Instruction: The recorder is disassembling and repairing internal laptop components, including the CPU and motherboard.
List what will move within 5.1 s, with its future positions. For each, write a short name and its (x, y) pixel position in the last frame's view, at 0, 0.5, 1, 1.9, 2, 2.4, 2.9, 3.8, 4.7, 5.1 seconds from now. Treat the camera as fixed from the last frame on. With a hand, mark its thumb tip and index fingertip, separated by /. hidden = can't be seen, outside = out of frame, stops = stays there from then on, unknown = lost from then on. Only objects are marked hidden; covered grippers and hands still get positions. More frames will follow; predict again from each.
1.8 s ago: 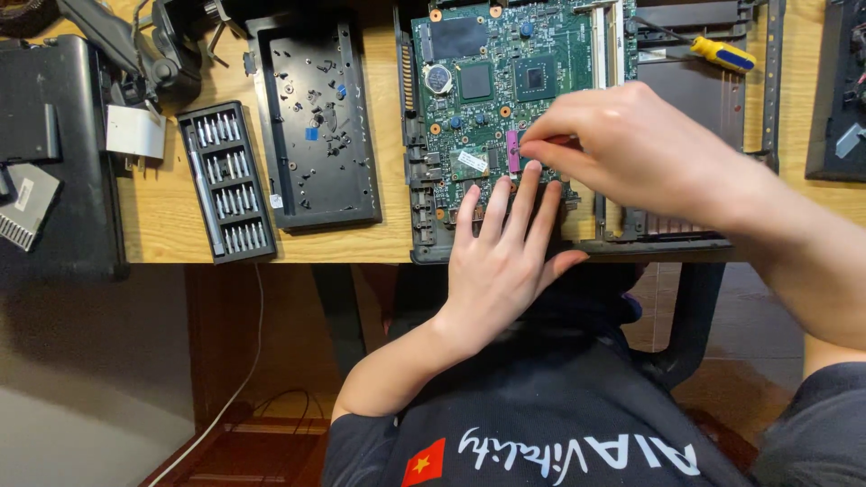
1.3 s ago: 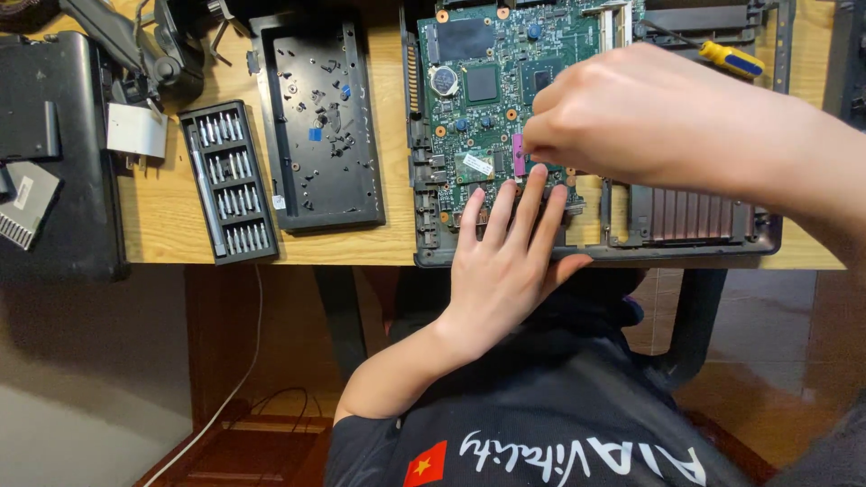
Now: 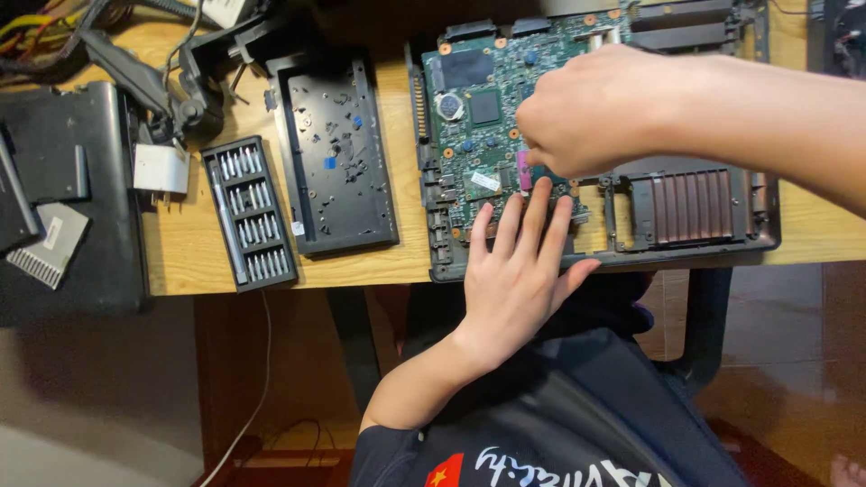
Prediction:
black screwdriver bit case: (250, 214) (250, 214) (250, 214) (250, 214) (250, 214) (230, 206) (345, 258) (608, 249) (584, 238) (337, 235)
silver precision screwdriver: (227, 222) (227, 222) (227, 222) (227, 222) (227, 222) hidden hidden hidden hidden (587, 187)
left hand: (592, 262)/(564, 198) (591, 264)/(570, 202) (559, 253)/(545, 202) (456, 222)/(449, 190) (385, 224)/(369, 200) (270, 218)/(169, 214) (373, 274)/(327, 208) (562, 245)/(549, 191) (554, 247)/(542, 186) (316, 246)/(292, 195)
right hand: (540, 159)/(575, 144) (822, 41)/(812, 33) (763, 83)/(774, 77) (757, 92)/(756, 87) (715, 96)/(703, 107) (484, 209)/(509, 209) (482, 249)/(481, 237) (583, 218)/(596, 185) (655, 187)/(645, 165) (604, 207)/(584, 178)

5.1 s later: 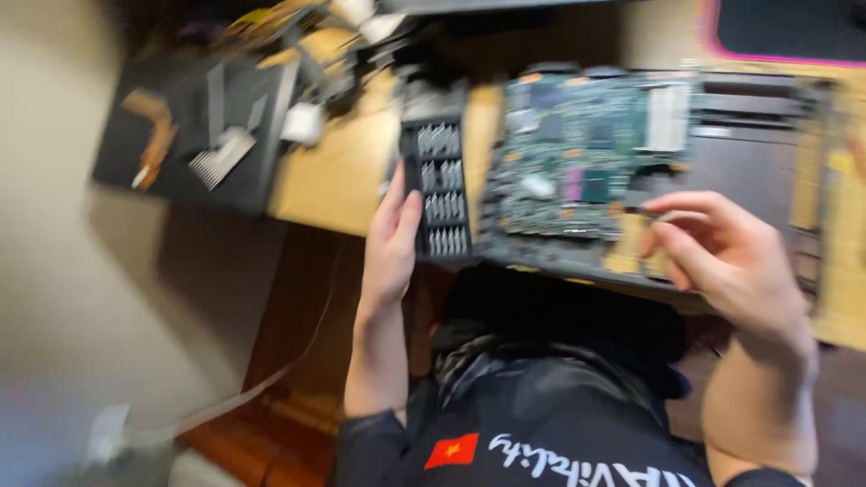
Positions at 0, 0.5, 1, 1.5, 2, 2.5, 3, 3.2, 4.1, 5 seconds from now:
black screwdriver bit case: (437, 189) (357, 173) (380, 174) stops
silver precision screwdriver: (654, 216) (618, 230) (606, 307) (650, 319) (656, 321) (677, 319) (667, 308) (668, 308) (655, 296) (663, 264)
left hand: (416, 198)/(411, 159) (338, 173)/(327, 149) (578, 310)/(590, 289) (601, 319)/(598, 297) (606, 322)/(600, 299) (600, 313)/(621, 304) (586, 289)/(614, 281) (589, 293)/(613, 280) (588, 291)/(590, 284) (581, 276)/(585, 255)
right hand: (665, 235)/(653, 207) (630, 247)/(617, 223) (629, 318)/(622, 294) (666, 320)/(675, 302) (680, 316)/(675, 324) (680, 325)/(692, 313) (688, 305)/(686, 303) (695, 302)/(678, 301) (682, 300)/(685, 295) (682, 267)/(683, 256)

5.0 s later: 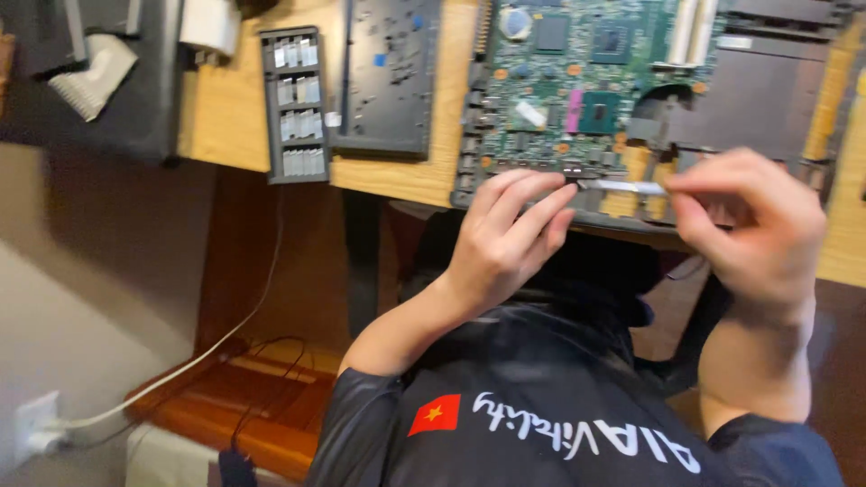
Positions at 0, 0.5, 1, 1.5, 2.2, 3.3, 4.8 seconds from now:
silver precision screwdriver: (652, 188) (610, 93) (568, 89) (573, 78) hidden hidden (631, 59)
left hand: (564, 212)/(570, 187) (570, 178)/(558, 141) (571, 175)/(559, 141) (574, 173)/(561, 141) (576, 179)/(566, 144) (577, 182)/(567, 141) (531, 105)/(532, 102)
right hand: (677, 192)/(680, 178) (613, 98)/(622, 85) (569, 77)/(593, 63) (575, 85)/(582, 42) (569, 85)/(590, 53) (571, 94)/(582, 56) (643, 69)/(648, 46)

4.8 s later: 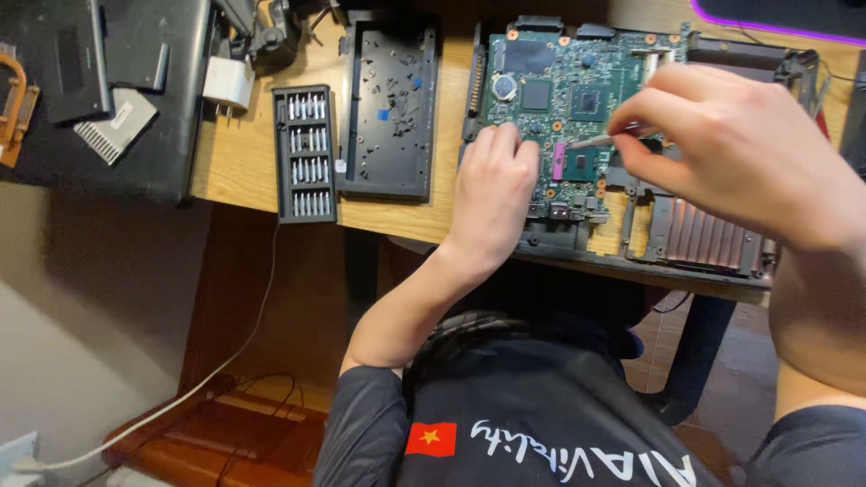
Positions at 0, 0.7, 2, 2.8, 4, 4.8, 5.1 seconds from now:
silver precision screwdriver: (612, 138) (614, 131) (530, 242) (535, 266) (551, 168) (526, 159) (516, 155)
left hand: (525, 167)/(526, 164) (378, 69)/(367, 69) (506, 235)/(513, 222) (527, 258)/(533, 234) (539, 242)/(532, 214) stops
right hand: (622, 147)/(626, 129) (627, 137)/(624, 117) (550, 260)/(543, 231) (544, 279)/(542, 245) (545, 170)/(550, 157) (513, 175)/(531, 133) (510, 168)/(524, 146)

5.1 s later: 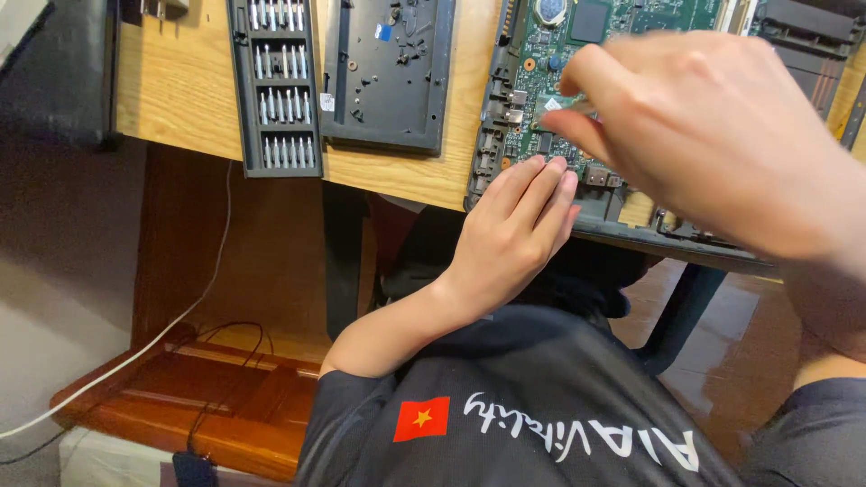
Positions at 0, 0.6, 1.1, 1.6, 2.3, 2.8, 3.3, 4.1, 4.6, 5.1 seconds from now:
silver precision screwdriver: (575, 101) hidden hidden (605, 94) (669, 106) (769, 167) (681, 224) (685, 260) (729, 238) (739, 204)
left hand: (570, 209)/(570, 174) (572, 209)/(575, 176) (573, 209)/(576, 176) (561, 205)/(567, 171) (589, 131)/(590, 109) (618, 184)/(624, 170) (642, 234)/(643, 219) (618, 224)/(622, 223) (558, 161)/(559, 151) outside
right hand: (564, 120)/(588, 89) (580, 132)/(620, 113) (572, 136)/(625, 111) (618, 105)/(638, 85) (690, 113)/(696, 88) (748, 175)/(740, 166) (640, 227)/(649, 212) (638, 236)/(659, 221) (686, 210)/(690, 201) (698, 178)/(692, 175)

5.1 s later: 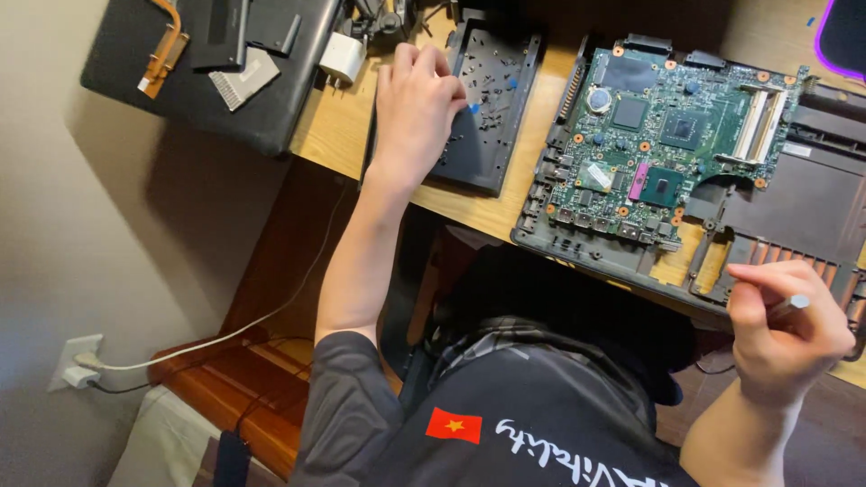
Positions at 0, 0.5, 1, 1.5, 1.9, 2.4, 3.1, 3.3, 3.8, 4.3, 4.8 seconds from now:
silver precision screwdriver: (788, 307) (743, 261) (658, 240) (648, 236) (648, 238) (655, 241) (738, 347) (738, 345) (838, 385) (779, 378) (777, 385)
small green circuit card with white label: (597, 177) (600, 183) (603, 188) (602, 190) (603, 192) (623, 145) (710, 287) (710, 295) (706, 288) (709, 300) (712, 306)
left hand: (462, 101)/(457, 97) (593, 221)/(603, 192) (593, 204)/(594, 182) (589, 204)/(590, 179) (589, 206)/(589, 181) (609, 166)/(620, 150) (687, 272)/(713, 263) (684, 285)/(707, 271) (672, 277)/(705, 259) (674, 297)/(709, 276) (677, 304)/(707, 284)
right hand: (748, 279)/(741, 275) (729, 258)/(729, 241) (646, 245)/(649, 216) (638, 245)/(642, 212) (637, 245)/(642, 214) (643, 252)/(646, 216) (698, 307)/(722, 299) (699, 314)/(721, 302) outside/(818, 349) (756, 345)/(761, 330) (750, 358)/(757, 343)

